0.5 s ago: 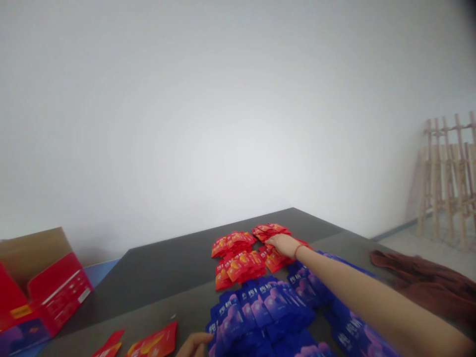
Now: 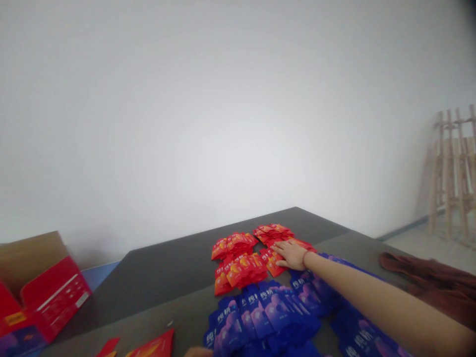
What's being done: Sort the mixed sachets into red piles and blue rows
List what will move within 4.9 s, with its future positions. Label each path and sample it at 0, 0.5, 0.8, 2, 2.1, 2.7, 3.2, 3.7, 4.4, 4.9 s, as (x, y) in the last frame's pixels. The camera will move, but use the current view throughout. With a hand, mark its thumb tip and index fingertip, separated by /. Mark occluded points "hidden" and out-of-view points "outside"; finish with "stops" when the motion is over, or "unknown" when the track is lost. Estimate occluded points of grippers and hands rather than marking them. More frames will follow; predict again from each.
right hand: (276, 265)/(271, 248) (255, 264)/(249, 253) outside outside outside outside (297, 356)/(284, 348) outside outside outside

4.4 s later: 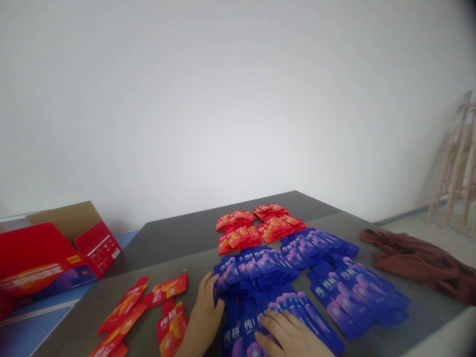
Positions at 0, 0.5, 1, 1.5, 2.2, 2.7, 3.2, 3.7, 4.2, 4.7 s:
red sachet: (171, 328) (171, 328) (159, 316) (181, 305) (223, 264) (261, 217) (239, 229) (234, 229) (230, 231) (226, 236)
left hand: (217, 299)/(218, 278) (162, 290)/(175, 278) (170, 282)/(180, 274) (205, 305)/(203, 303) (205, 292)/(205, 303) unknown
right hand: (263, 349)/(257, 335) outside/(187, 341) (192, 326)/(187, 322) (209, 288)/(208, 286) (225, 267)/(226, 270) (262, 224)/(253, 222) (248, 238)/(240, 231) (246, 234)/(238, 230) (238, 246)/(232, 236) (229, 244)/(228, 241)

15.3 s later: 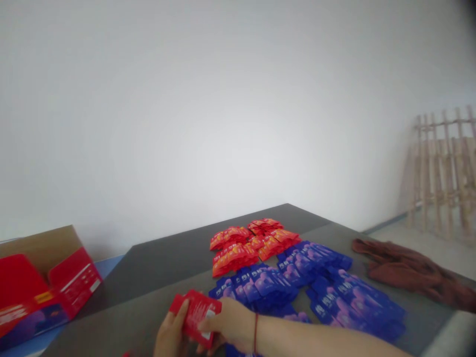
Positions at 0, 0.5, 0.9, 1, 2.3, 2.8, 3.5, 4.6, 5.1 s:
red sachet: (196, 316) (277, 234) (275, 237) (275, 236) (277, 237) (279, 235) stops

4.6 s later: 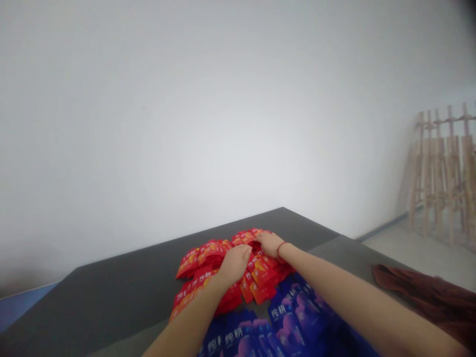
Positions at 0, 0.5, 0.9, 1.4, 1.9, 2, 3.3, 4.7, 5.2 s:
red sachet: hidden hidden hidden outside outside outside (207, 253) (210, 262) (210, 262)
left hand: (249, 250)/(252, 251) outside unknown
right hand: (258, 247)/(253, 244) (212, 356)/outside outside outside outside outside (214, 255)/(209, 253) outside outside

